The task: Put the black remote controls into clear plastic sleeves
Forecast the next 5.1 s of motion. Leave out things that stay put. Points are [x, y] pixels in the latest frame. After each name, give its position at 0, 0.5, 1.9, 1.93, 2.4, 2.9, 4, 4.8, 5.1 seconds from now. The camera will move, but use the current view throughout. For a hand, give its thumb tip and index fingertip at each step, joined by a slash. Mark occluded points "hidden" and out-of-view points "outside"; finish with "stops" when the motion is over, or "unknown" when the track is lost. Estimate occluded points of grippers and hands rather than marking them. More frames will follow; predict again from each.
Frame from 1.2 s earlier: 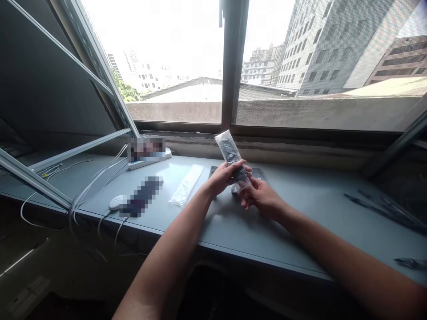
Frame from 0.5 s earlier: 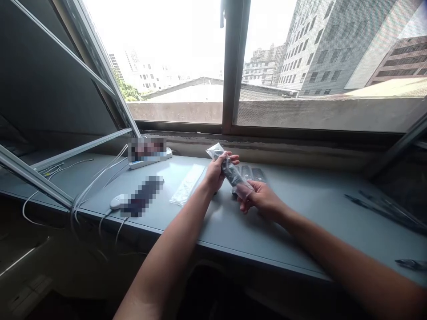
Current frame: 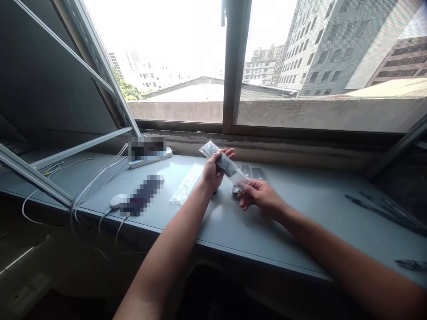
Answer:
black remote control in a clear plastic sleeve: [224, 164] [234, 169] [242, 177] [242, 176] [228, 168] [229, 178] [224, 185] stops
empty clear plastic sleeve: [187, 184] [187, 184] [187, 184] [187, 184] [187, 184] [187, 184] [187, 185] [226, 152] [235, 160]
left hand: [221, 151]/[226, 150] [238, 159]/[245, 159] [243, 164]/[253, 164] [242, 162]/[251, 162] [231, 156]/[229, 158] [234, 171]/[225, 154] [216, 163]/[205, 172] [231, 155]/[223, 136] [233, 154]/[225, 138]
right hand: [237, 184]/[239, 191] [235, 188]/[231, 195] [245, 181]/[243, 180] [246, 180]/[243, 178] [246, 178]/[244, 172] [244, 179]/[242, 174] [243, 182]/[240, 180] [244, 179]/[245, 166] [240, 183]/[242, 178]

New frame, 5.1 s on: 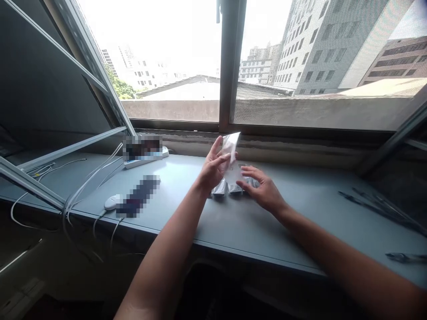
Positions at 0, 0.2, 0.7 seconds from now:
left hand: [230, 153]/[221, 137] [215, 149]/[214, 136] [239, 159]/[244, 164]
right hand: [237, 182]/[239, 177] [237, 182]/[240, 183] [248, 175]/[242, 172]

